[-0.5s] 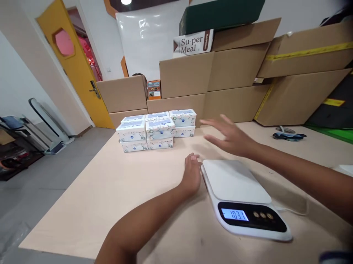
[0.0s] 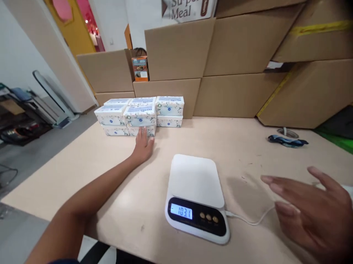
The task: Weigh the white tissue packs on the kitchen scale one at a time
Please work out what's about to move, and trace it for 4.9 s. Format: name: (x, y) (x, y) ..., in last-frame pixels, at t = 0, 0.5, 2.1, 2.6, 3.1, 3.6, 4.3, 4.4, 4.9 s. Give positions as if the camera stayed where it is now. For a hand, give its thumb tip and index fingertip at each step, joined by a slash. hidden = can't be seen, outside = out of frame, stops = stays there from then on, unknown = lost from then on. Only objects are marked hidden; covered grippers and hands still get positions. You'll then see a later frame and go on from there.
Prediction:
left hand: (153, 136)/(144, 128) (148, 131)/(135, 123) (148, 131)/(138, 120) (148, 131)/(135, 119) unknown

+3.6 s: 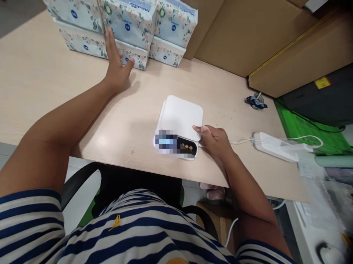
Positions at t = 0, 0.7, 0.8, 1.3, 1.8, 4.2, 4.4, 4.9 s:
white floral tissue pack: (129, 21) (129, 21) (129, 21) (129, 21) (129, 21) (171, 87) (176, 92) (187, 102)
left hand: (135, 65)/(112, 28) (134, 61)/(112, 30) (135, 61)/(114, 31) (135, 61)/(113, 31) (136, 59)/(115, 37) (132, 73)/(128, 65) (133, 71)/(128, 61) (149, 67)/(162, 63)
right hand: (201, 127)/(191, 133) (202, 127)/(192, 135) (202, 128)/(193, 136) (201, 129)/(193, 137) (216, 136)/(217, 123) (187, 96)/(188, 98) unknown

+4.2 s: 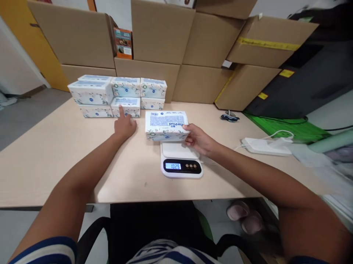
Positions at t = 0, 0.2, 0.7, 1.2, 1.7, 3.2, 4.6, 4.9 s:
white floral tissue pack: (167, 125) (171, 127) (182, 132) (185, 132) (185, 134) (187, 133) (190, 106) (186, 105)
left hand: (135, 122)/(131, 118) (136, 121)/(131, 116) (149, 117)/(156, 112) (163, 122)/(174, 121) (165, 121)/(175, 123) (161, 119)/(171, 120) (177, 139)/(174, 137) (178, 140)/(173, 137)

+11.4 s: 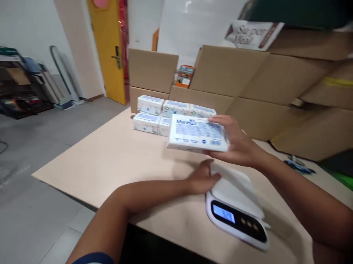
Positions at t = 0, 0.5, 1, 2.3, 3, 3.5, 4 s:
white floral tissue pack: (197, 134) (264, 172) (251, 172) (251, 173) (248, 173) stops
right hand: (203, 151)/(205, 120) (269, 194)/(279, 165) (272, 173)/(280, 155) (277, 173)/(270, 152) (280, 172)/(275, 154) (264, 174)/(265, 151) (273, 169)/(278, 154)

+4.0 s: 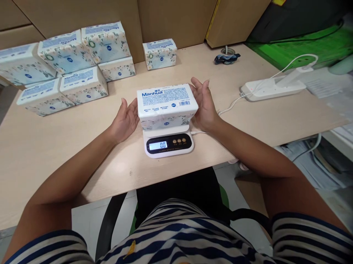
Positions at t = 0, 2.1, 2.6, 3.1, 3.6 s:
white floral tissue pack: (167, 107) (146, 47) (143, 49) (129, 51) (129, 51)
left hand: (121, 94)/(148, 96) (130, 108)/(137, 104) (133, 110)/(139, 104) (135, 111)/(140, 105) (142, 117)/(143, 107)
right hand: (181, 92)/(189, 69) (157, 55)/(146, 33) (162, 56)/(150, 35) (146, 43)/(143, 13) (87, 99)/(91, 89)

